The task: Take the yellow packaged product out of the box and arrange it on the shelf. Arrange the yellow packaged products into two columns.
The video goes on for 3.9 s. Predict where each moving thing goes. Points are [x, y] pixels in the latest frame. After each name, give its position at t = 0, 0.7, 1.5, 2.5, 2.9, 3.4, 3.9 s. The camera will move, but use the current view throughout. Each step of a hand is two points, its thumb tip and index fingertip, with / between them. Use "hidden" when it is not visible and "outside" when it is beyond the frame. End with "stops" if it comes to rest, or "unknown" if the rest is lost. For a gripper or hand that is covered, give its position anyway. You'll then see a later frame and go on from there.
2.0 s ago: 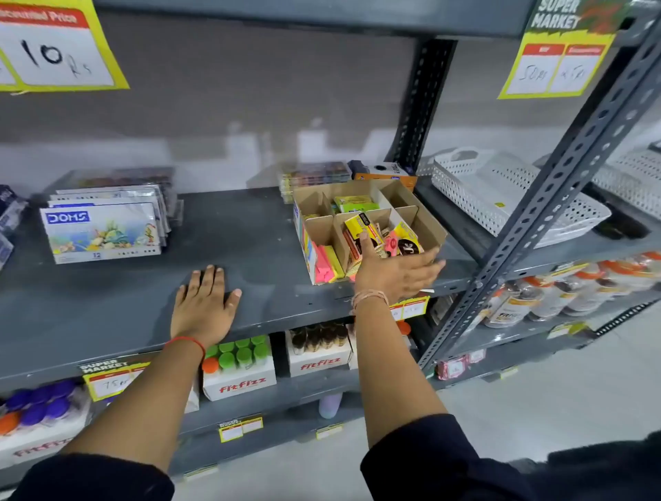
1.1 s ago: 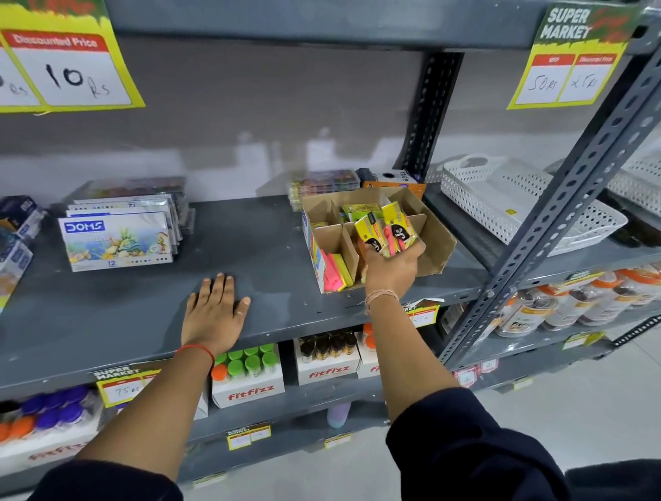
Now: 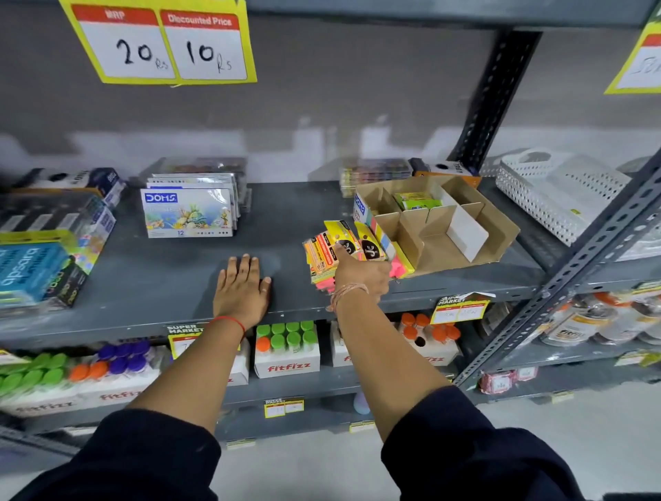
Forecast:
orange sticky note pack: hidden [325, 251] [331, 230] [268, 245] [265, 240] [261, 237] [261, 237]
yellow sticky note pack: hidden hidden [317, 262] [317, 262] [317, 262] [330, 259] [282, 255]
bunch of yellow sticky note packs: [349, 251] [373, 262] stops
left hand: [265, 274]/[252, 253] [265, 275]/[253, 254] [265, 275]/[254, 254] [253, 275]/[239, 251] [252, 275]/[239, 250] [253, 275]/[239, 252] [237, 272]/[231, 252]
right hand: [338, 240]/[377, 264] [335, 228]/[359, 212] [337, 233]/[328, 230] [280, 241]/[271, 231] [269, 250]/[275, 235] [308, 262]/[302, 225] [277, 272]/[270, 236]

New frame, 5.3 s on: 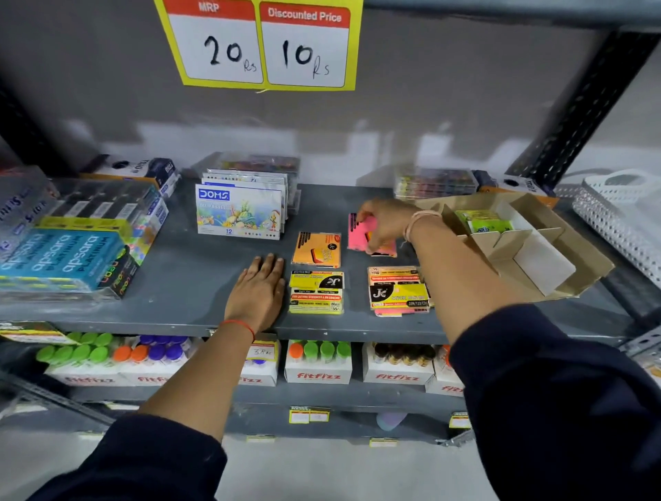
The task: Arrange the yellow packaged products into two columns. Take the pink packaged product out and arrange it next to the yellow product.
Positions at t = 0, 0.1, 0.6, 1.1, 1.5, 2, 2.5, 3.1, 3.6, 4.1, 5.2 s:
pink sticky note pack: [367, 236] [367, 242] [368, 252] [368, 252] [368, 252] [368, 252] [368, 252] hidden hidden hidden hidden
orange sticky note pack with yellow label: [399, 289] [399, 289] [398, 291] [379, 244] [352, 230] [316, 249] stops
pink sticky note pack: hidden hidden hidden [387, 298] [387, 298] [387, 298] [395, 300] [374, 240] [375, 246] stops
bunch of yellow sticky note packs: [427, 294] [427, 294] [427, 294] [427, 294] [427, 294] [427, 294] [427, 294] [427, 294] [427, 294] [383, 312] [312, 294]
right hand: [367, 253]/[359, 220] [369, 262]/[358, 233] [387, 306]/[369, 253] [383, 248]/[362, 241] [352, 223]/[343, 223] [314, 264]/[313, 241] [389, 312]/[374, 259] [373, 253]/[361, 215] [384, 254]/[369, 210] [388, 324]/[376, 288] [323, 318]/[326, 285]

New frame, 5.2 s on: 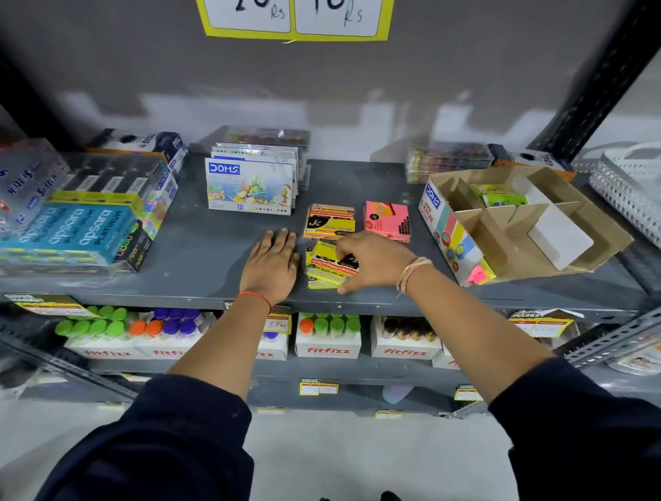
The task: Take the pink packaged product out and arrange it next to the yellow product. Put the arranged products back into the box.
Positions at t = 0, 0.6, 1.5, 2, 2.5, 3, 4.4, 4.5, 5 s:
pink sticky note pack: [387, 221] [387, 221] [387, 221] [387, 221] [387, 221] [387, 221] [527, 216] [527, 239] [518, 254]
bunch of yellow sticky note packs: [333, 262] [332, 270] [505, 192] [516, 228] [506, 248] hidden [527, 267] [527, 267] hidden
left hand: [294, 252]/[292, 229] [295, 251]/[292, 229] [381, 271]/[363, 242] [379, 270]/[361, 242] [379, 270]/[362, 242] [359, 266]/[344, 241] [364, 268]/[353, 243] stops
right hand: [337, 291]/[340, 259] [345, 296]/[342, 264] [496, 217]/[516, 195] [500, 246]/[525, 236] [492, 260]/[506, 259] [410, 226]/[408, 166] [515, 224]/[534, 215] [514, 243]/[534, 234] [517, 216]/[524, 226]

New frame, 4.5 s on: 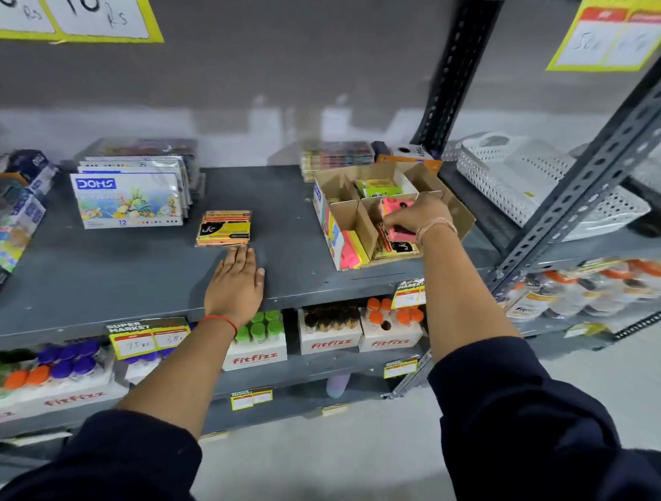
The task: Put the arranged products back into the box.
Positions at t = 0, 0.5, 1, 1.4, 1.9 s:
orange sticky note pack with yellow label: [223, 228] [223, 228] [223, 228] [228, 226] [259, 199]
pink sticky note pack: [399, 219] [394, 233] stops
left hand: [259, 266]/[248, 244] [255, 265]/[246, 242] [225, 264]/[207, 245] [224, 263]/[208, 244] [239, 265]/[221, 242]
right hand: [387, 223]/[405, 214] [386, 200]/[395, 208] [232, 248]/[225, 191] [234, 247]/[239, 193] [257, 221]/[271, 191]

